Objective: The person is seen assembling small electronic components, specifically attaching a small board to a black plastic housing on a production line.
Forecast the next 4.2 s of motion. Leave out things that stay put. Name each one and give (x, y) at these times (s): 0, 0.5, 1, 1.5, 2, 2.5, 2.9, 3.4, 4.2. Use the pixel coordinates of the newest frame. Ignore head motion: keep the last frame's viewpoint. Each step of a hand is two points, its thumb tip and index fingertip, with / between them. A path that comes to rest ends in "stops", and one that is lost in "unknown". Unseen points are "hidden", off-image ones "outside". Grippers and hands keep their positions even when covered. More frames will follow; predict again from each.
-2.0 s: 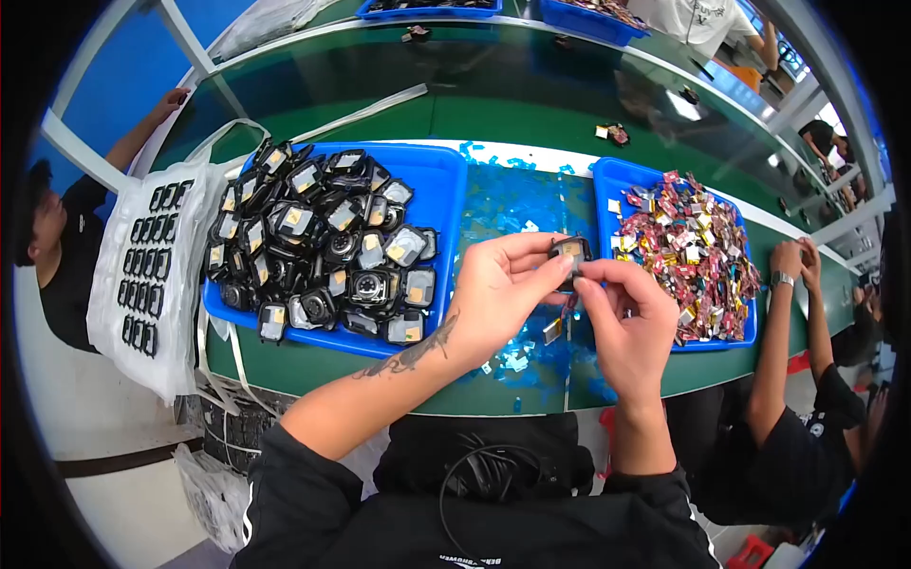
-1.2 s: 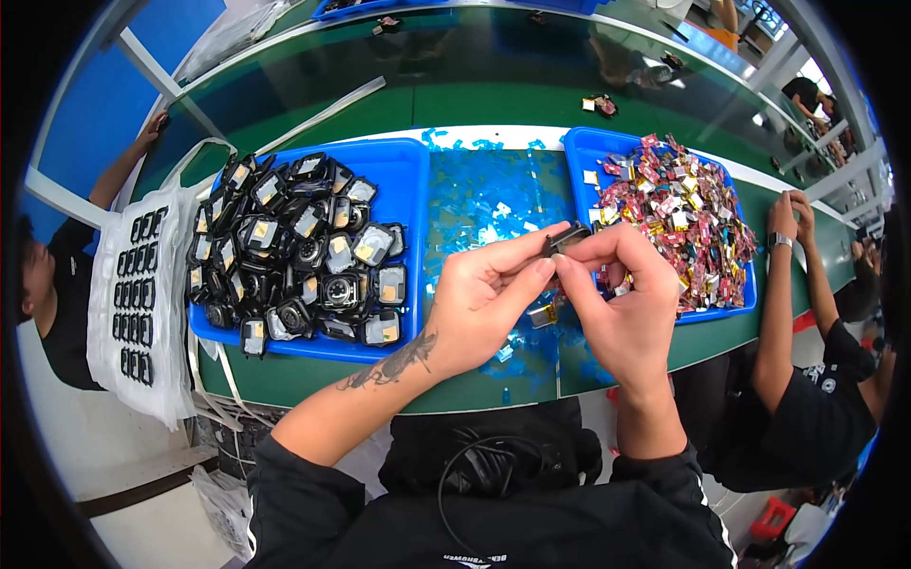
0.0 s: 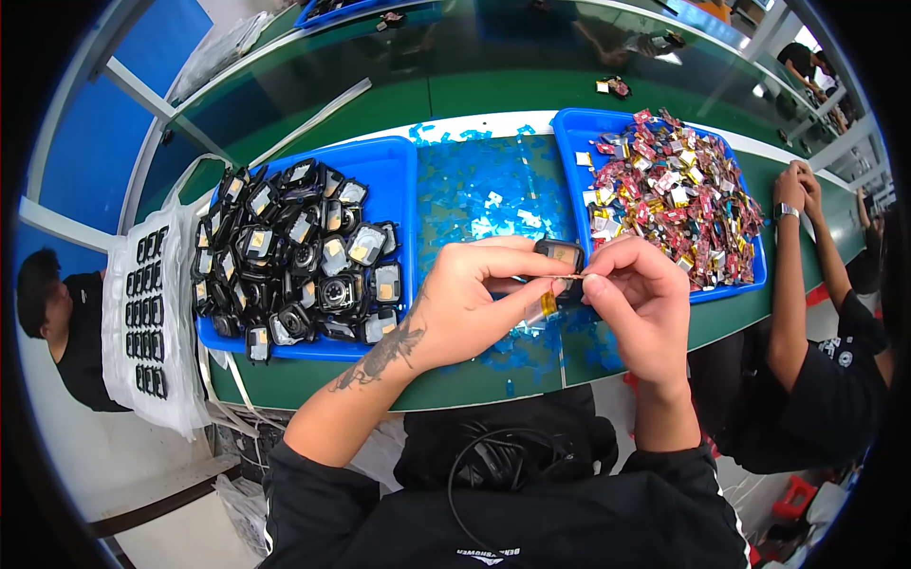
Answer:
black plastic housing: (559, 257) (550, 240) (556, 242) (520, 139) (534, 109) (548, 78) stops
red circuit board with battery: (564, 283) (553, 262) (549, 256) (513, 150) (528, 113) (544, 75) stops
black plastic housing: (352, 192) (352, 192) (352, 192) (352, 192) (352, 192) (386, 199) (449, 213) (511, 237) (519, 240)
left hand: (550, 292)/(564, 271) (551, 280)/(558, 236) (549, 270)/(552, 208) (546, 256)/(472, 172) (583, 333)/(618, 319) (473, 269)/(345, 238) (450, 204)/(473, 186) (523, 236)/(526, 225) (558, 294)/(574, 249)
right hand: (588, 282)/(591, 272) (568, 274)/(587, 253) (569, 266)/(595, 242) (550, 145)/(541, 93) (493, 72)/(492, 59) (395, 197)/(394, 179) (485, 229)/(487, 224) (713, 225)/(719, 218) (696, 236)/(695, 220)

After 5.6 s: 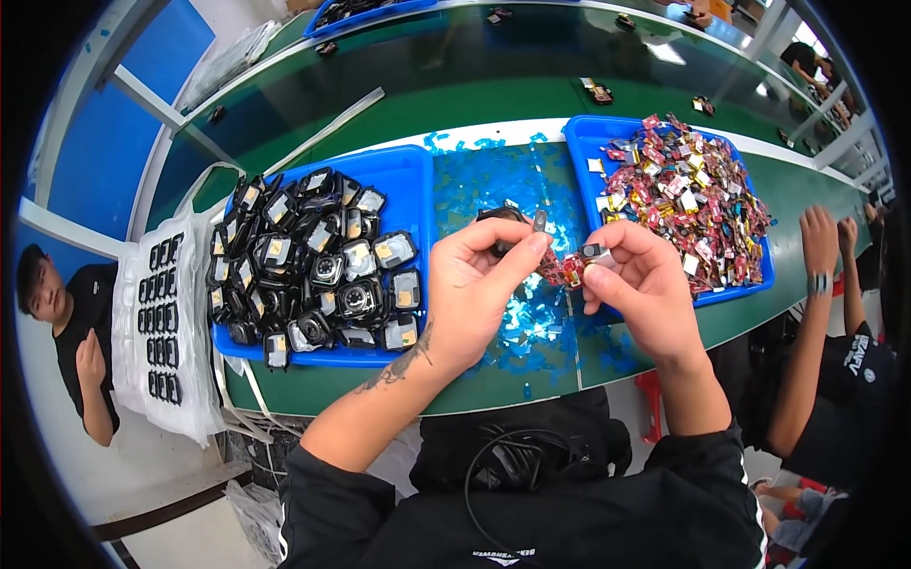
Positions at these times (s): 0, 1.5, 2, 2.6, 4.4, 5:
black plastic housing: (503, 225) (545, 239) (574, 238) (574, 241) (575, 258) (569, 201)
red circuit board with battery: (567, 266) (604, 251) (569, 285) (566, 291) (570, 275) (561, 220)
left hand: (538, 244)/(543, 239) (553, 267)/(563, 221) (561, 270)/(570, 221) (559, 273)/(571, 224) (572, 289)/(579, 230) (573, 275)/(501, 176)
right hand: (588, 271)/(586, 248) (637, 258)/(636, 241) (577, 264)/(580, 251) (578, 261)/(583, 252) (591, 275)/(608, 246) (579, 210)/(578, 153)

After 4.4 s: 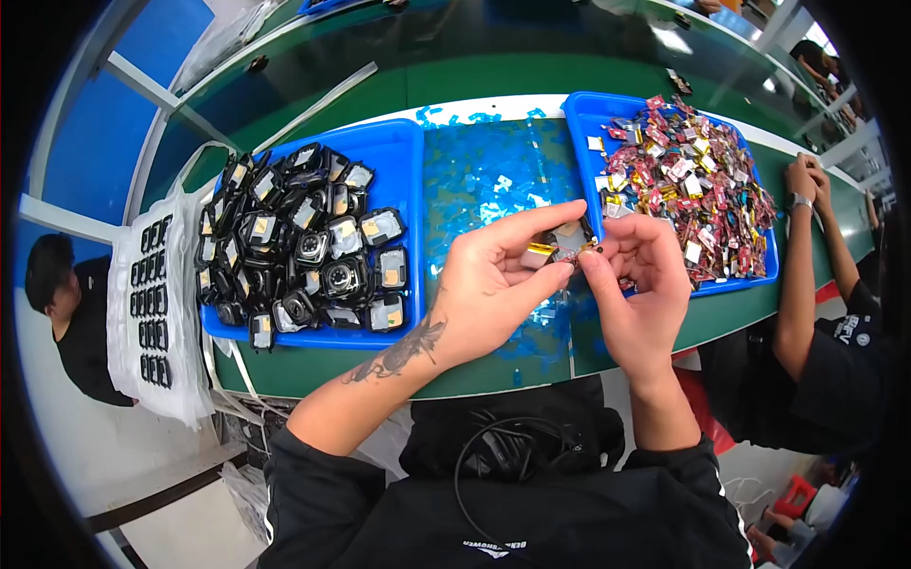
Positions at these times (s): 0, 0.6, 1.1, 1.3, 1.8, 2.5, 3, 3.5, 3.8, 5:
black plastic housing: (569, 238) (565, 178) (541, 61) stops
red circuit board with battery: (564, 256) (556, 197) (535, 59) stops
black plastic housing: (359, 176) (359, 176) (359, 176) (359, 176) (372, 176) (507, 226) (515, 205) (494, 207) (516, 228) (555, 201)
red circuit board with battery: hidden hidden hidden hidden hidden hidden (612, 241) (574, 235) (562, 235) (556, 255)
left hand: (565, 270)/(574, 209) (566, 256)/(491, 148) (600, 321)/(633, 315) (597, 347)/(623, 356) (442, 232)/(291, 207) (506, 209)/(519, 195) (571, 245)/(571, 219) (538, 222)/(533, 220) (552, 236)/(561, 236) (546, 238)/(556, 182)
right hand: (586, 257)/(605, 227) (574, 188)/(575, 128) (525, 61)/(533, 45) (399, 206)/(392, 172) (396, 176)/(402, 160) (747, 190)/(751, 191) (623, 211)/(637, 211) (568, 261)/(570, 244) (574, 232)/(564, 202) (564, 226)/(567, 215)

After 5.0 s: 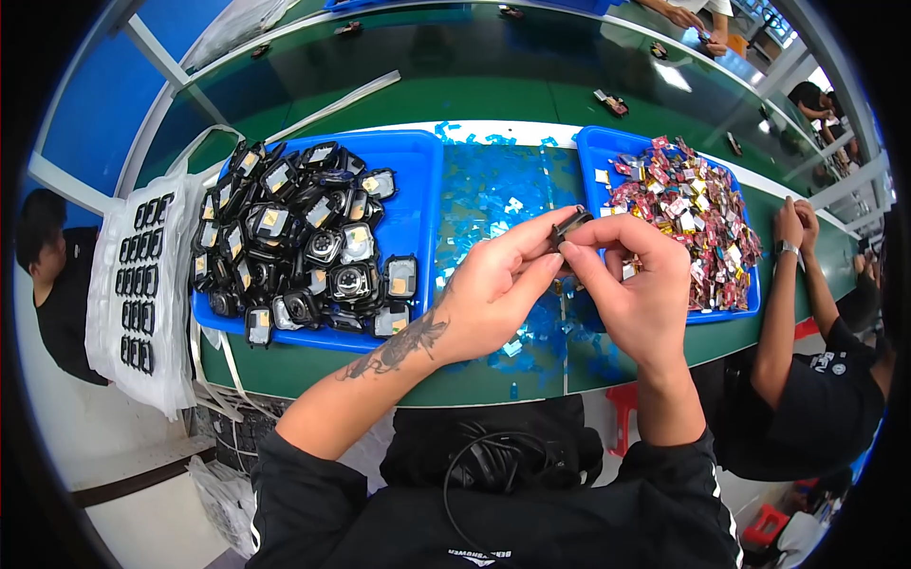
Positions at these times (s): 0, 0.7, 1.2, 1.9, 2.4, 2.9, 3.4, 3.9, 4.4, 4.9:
black plastic housing: (571, 228) (574, 235) (560, 254) (574, 259) (568, 250) (521, 91) (556, 94) stops
red circuit board with battery: (567, 277) (585, 286) (574, 280) (575, 267) (563, 264) (512, 88) (551, 91) stops
black plastic housing: (400, 277) (400, 277) (400, 277) (400, 277) (400, 277) (400, 277) (426, 244) (453, 210) (510, 247) (509, 241)
left hand: (558, 261)/(570, 210) (546, 270)/(585, 237) (565, 292)/(571, 277) (572, 282)/(587, 211) (562, 274)/(558, 214) (586, 342)/(621, 337) (583, 368)/(604, 408) (479, 212)/(467, 167) (529, 237)/(528, 221) (524, 234)/(529, 221)
right hand: (576, 251)/(580, 241) (596, 278)/(603, 264) (590, 282)/(595, 272) (588, 274)/(613, 269) (568, 269)/(599, 225) (517, 104)/(539, 78) (408, 277)/(412, 248) (479, 208)/(480, 199) (730, 237)/(732, 226) (732, 231)/(732, 219)

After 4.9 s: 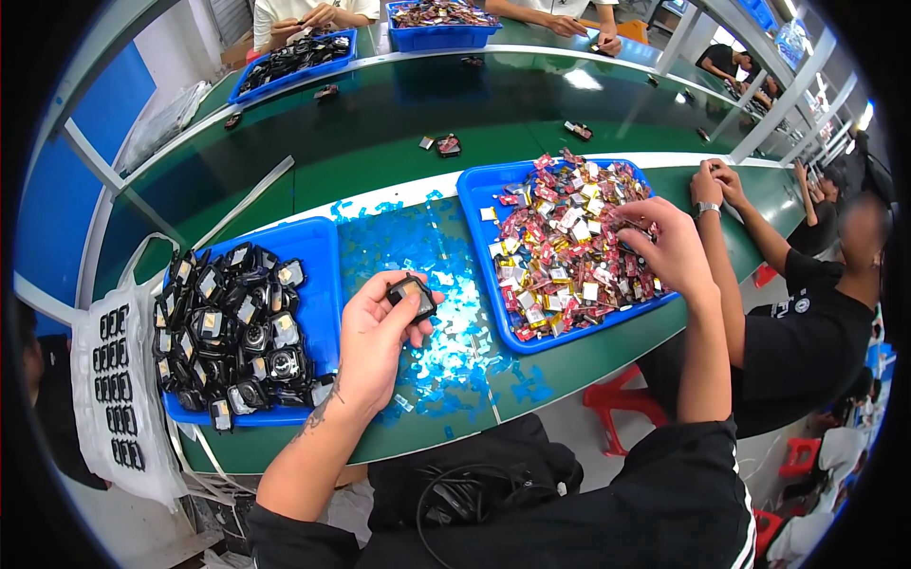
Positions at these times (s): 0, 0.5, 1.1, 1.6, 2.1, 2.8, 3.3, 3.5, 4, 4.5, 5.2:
black plastic housing: (411, 299) (446, 322) (438, 325) (453, 337) (444, 329) (449, 292) (466, 286) (466, 284) (474, 295) (467, 293) (464, 313)
red circuit board with battery: (615, 228) (529, 320) (485, 319) (498, 316) (482, 312) (511, 296) (471, 326) (471, 321) (472, 331) (470, 324) (485, 341)
left hand: (417, 291)/(421, 277) (477, 319)/(488, 304) (465, 313)/(471, 306) (483, 338)/(481, 324) (470, 329)/(468, 319) (434, 305)/(434, 266) (451, 312)/(457, 269) (453, 313)/(458, 269) (457, 323)/(466, 280) (438, 318)/(437, 263) (457, 340)/(470, 319)
right hand: (634, 222)/(631, 211) (515, 324)/(537, 280) (483, 325)/(493, 305) (487, 302)/(495, 295) (477, 325)/(484, 322) (515, 296)/(511, 280) (472, 306)/(474, 297) (470, 305)/(471, 295) (472, 306)/(492, 307) (446, 337)/(454, 311) (517, 318)/(513, 303)

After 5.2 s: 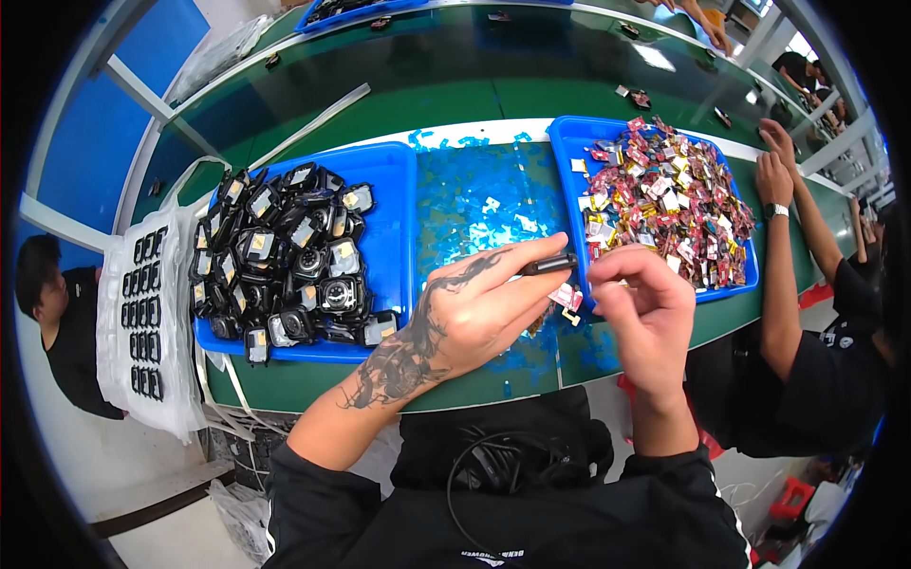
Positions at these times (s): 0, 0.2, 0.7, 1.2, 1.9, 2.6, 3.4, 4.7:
black plastic housing: (548, 265) (552, 268) (557, 255) (559, 261) (542, 251) (531, 85) stops
red circuit board with battery: (565, 299) (565, 306) (563, 283) (565, 281) (525, 269) (526, 85) stops
black plastic housing: hidden hidden (354, 200) (354, 200) (354, 200) (354, 200) (459, 214) (496, 235)
left hand: (539, 293)/(561, 271) (541, 295)/(558, 277) (553, 297)/(567, 261) (555, 291)/(564, 229) (547, 274)/(514, 193) (585, 350)/(614, 371) (465, 211)/(480, 197) (541, 285)/(548, 245)
right hand: (608, 278)/(606, 262) (576, 298)/(577, 287) (571, 291)/(595, 266) (579, 288)/(609, 250) (562, 265)/(573, 217) (414, 123)/(418, 117) (647, 206)/(652, 190) (680, 231)/(684, 223)

